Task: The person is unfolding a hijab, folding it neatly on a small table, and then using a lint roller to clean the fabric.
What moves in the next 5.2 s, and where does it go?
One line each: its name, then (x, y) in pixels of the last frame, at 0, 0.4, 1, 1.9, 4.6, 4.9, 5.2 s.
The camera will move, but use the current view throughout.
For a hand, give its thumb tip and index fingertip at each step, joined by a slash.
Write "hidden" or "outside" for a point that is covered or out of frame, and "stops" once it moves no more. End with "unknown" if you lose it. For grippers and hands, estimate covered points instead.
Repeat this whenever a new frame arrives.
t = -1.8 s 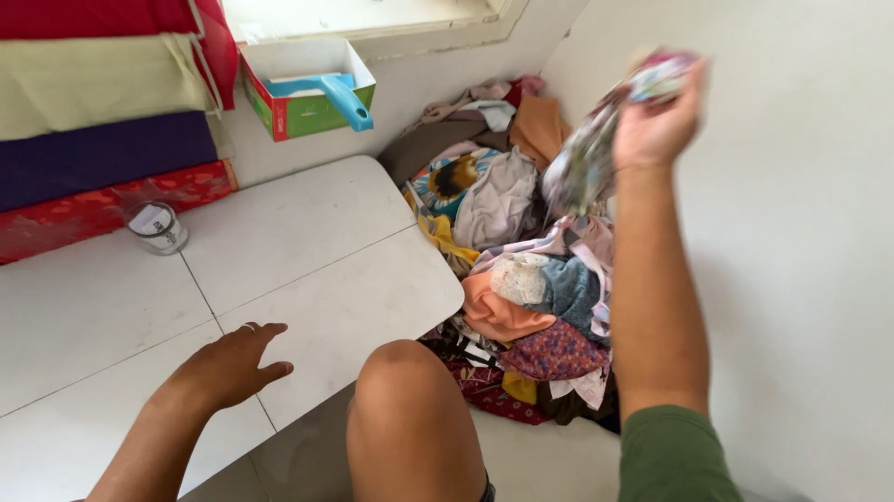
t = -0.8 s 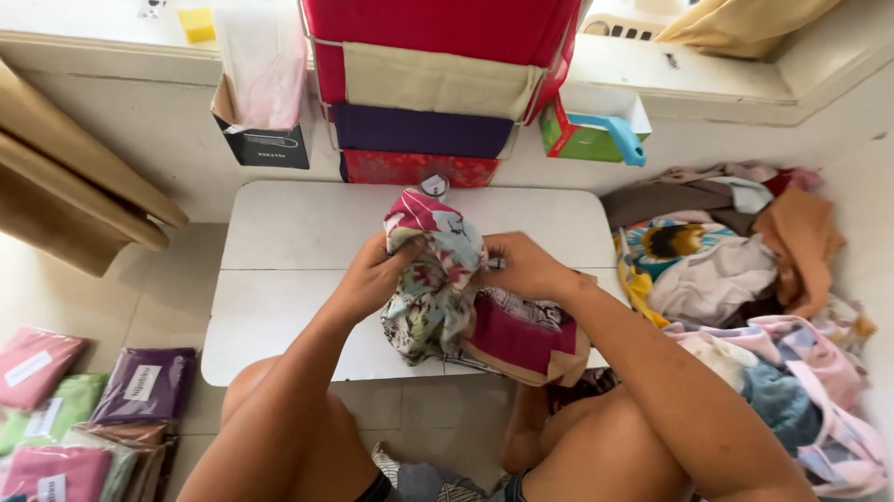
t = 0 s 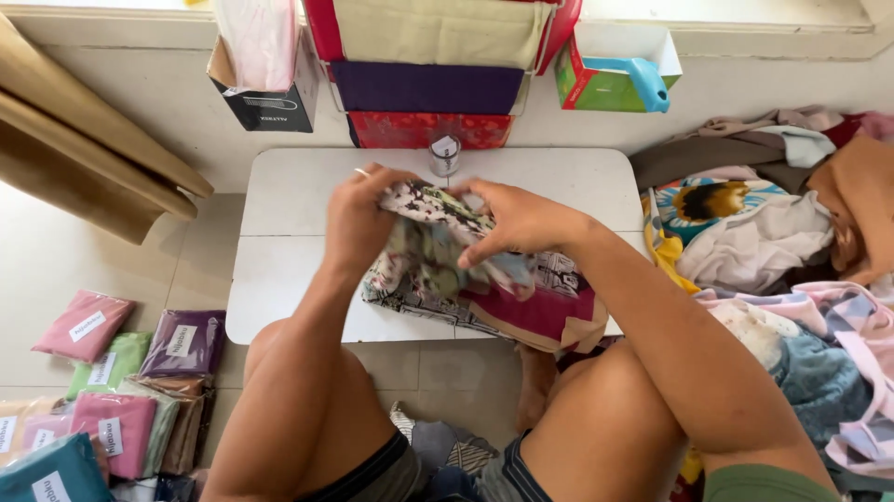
maroon floral hijab with tan border: (472, 276) (457, 255) (446, 260) (450, 256) (453, 237) (482, 237) (441, 248)
left hand: (397, 192)/(416, 179) (295, 185)/(305, 168) (406, 187)/(421, 187) (411, 171)/(435, 202) (288, 141)/(305, 177) (398, 183)/(425, 194) (399, 163)/(403, 158)
right hand: (460, 269)/(452, 201) (510, 228)/(502, 222) (460, 259)/(442, 200) (497, 130)/(495, 155) (830, 71)/(826, 76) (583, 147)/(581, 150) (470, 185)/(461, 178)

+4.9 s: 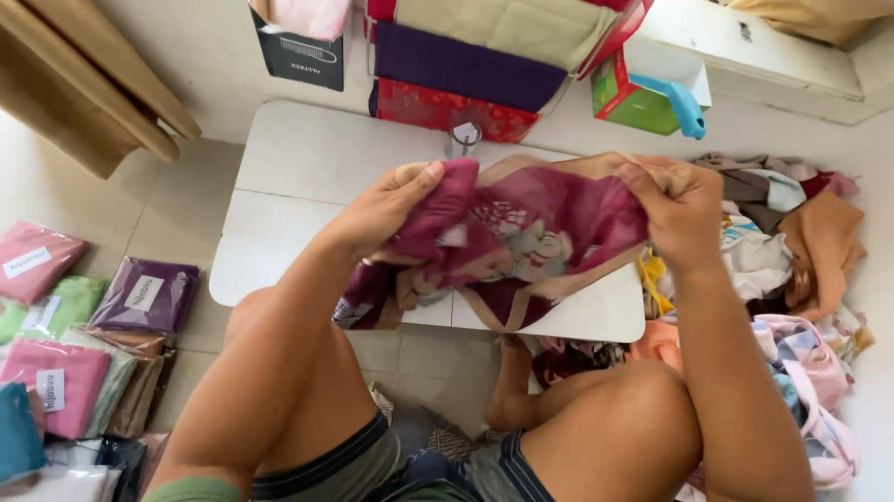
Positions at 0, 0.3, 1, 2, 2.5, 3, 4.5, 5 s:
maroon floral hijab with tan border: (510, 234) (469, 239) (452, 218) (461, 272) (450, 265) (449, 271) (471, 258) (512, 253)
left hand: (439, 167)/(458, 183) (437, 146)/(442, 142) (438, 132)/(424, 120) (519, 239)/(524, 169) (488, 210)/(465, 207) (502, 231)/(502, 170) (474, 237)/(472, 231) (488, 228)/(469, 227)
right hand: (623, 164)/(619, 166) (515, 182)/(506, 173) (495, 173)/(487, 169) (535, 219)/(533, 193) (506, 235)/(511, 170) (514, 221)/(527, 210) (622, 168)/(617, 174) (782, 149)/(781, 153)

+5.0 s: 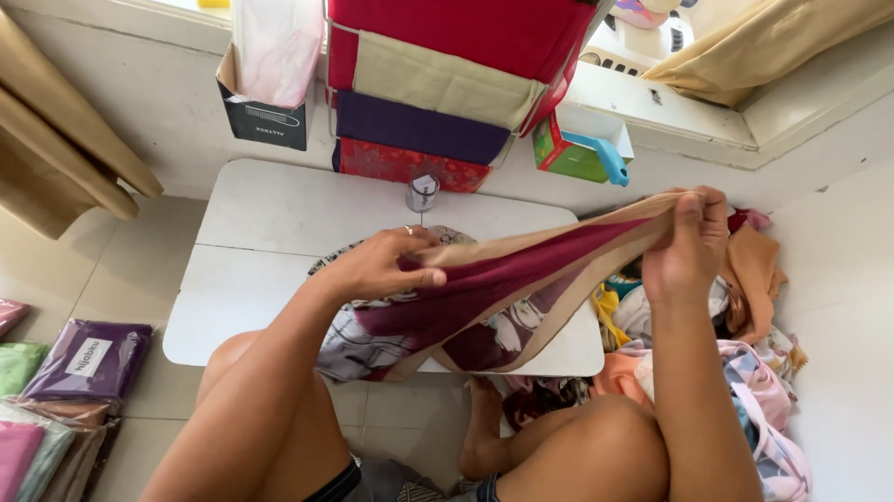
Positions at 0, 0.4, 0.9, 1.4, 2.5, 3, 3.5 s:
maroon floral hijab with tan border: (468, 296) (483, 287) (460, 287) (413, 269) (403, 300) (386, 231) (358, 230)
left hand: (443, 274)/(427, 273) (434, 243)/(422, 251) (352, 202)/(315, 246) (196, 155)/(209, 178) (401, 199)/(394, 207) (329, 38)/(331, 68) outside
right hand: (688, 196)/(690, 199) (709, 192)/(693, 201) (708, 197)/(702, 206) (626, 208)/(636, 205) (415, 266)/(426, 236) (465, 244)/(467, 242) (490, 281)/(488, 256)

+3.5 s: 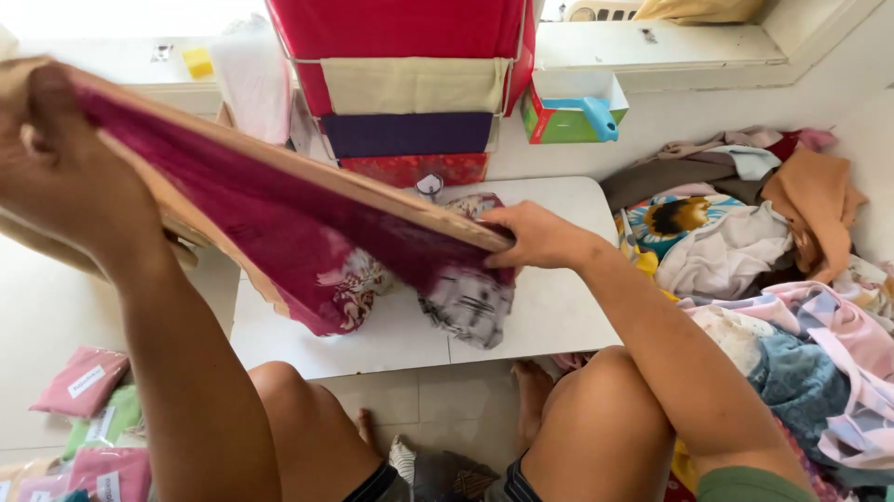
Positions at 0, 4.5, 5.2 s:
maroon floral hijab with tan border: (342, 237) (360, 270) (352, 270)
left hand: (35, 68)/(57, 77) (113, 198)/(110, 202) (77, 242)/(76, 220)
right hand: (490, 262)/(487, 238) (489, 294)/(471, 232) (507, 274)/(501, 273)

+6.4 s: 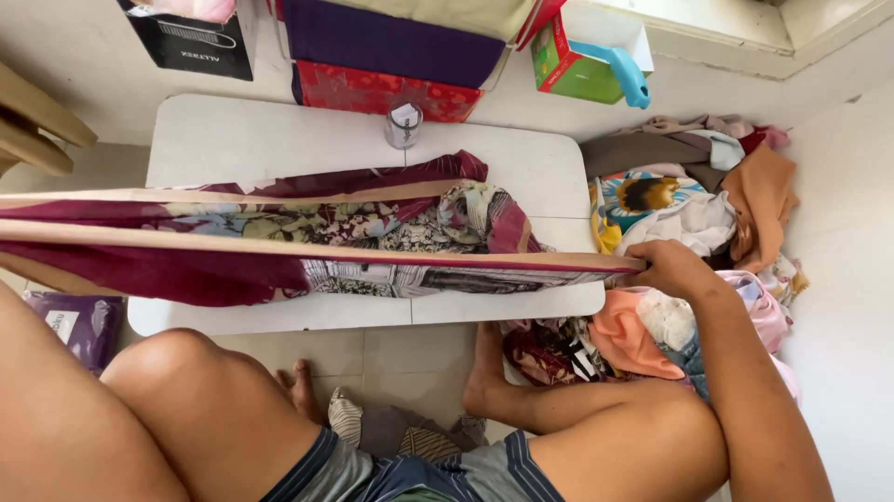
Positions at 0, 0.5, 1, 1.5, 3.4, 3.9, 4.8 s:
maroon floral hijab with tan border: (342, 240) (336, 235) (334, 234) (326, 237) (336, 252) (356, 250) (396, 230)
right hand: (620, 283)/(625, 274) (582, 286)/(596, 280) (491, 210)/(491, 164) (462, 252)/(445, 234) (558, 240)/(566, 237) (546, 225)/(563, 219) (484, 242)/(490, 230)

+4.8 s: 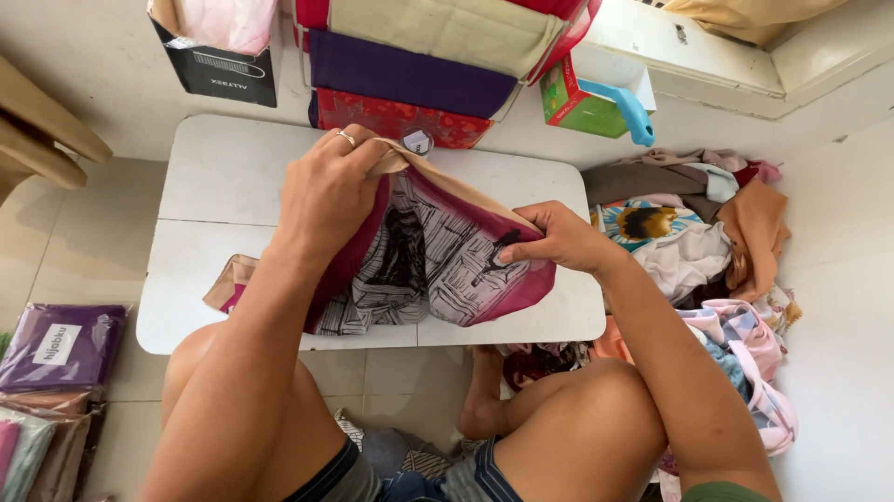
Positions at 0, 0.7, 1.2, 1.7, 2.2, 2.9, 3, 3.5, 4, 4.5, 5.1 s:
maroon floral hijab with tan border: (412, 251) (409, 244) (413, 275) (407, 284) (418, 269) (426, 272) (428, 275) (394, 253) (388, 263) (384, 262) (374, 266)
left hand: (378, 155)/(383, 158) (343, 151)/(349, 149) (411, 233)/(432, 224) (456, 232)/(459, 231) (445, 218)/(452, 209) (448, 215)/(456, 227) (450, 216)/(460, 228) (483, 256)/(488, 266) (480, 257)/(488, 258) (472, 246)/(477, 244) (462, 243)/(465, 238)
right hand: (496, 265)/(502, 254) (522, 237)/(527, 218) (501, 243)/(517, 232) (496, 281)/(484, 185) (517, 188)/(501, 219) (548, 182)/(529, 192) (541, 189)/(532, 182) (526, 186)/(530, 184) (502, 213)/(490, 238) (502, 222)/(488, 236) (483, 250)/(493, 238)

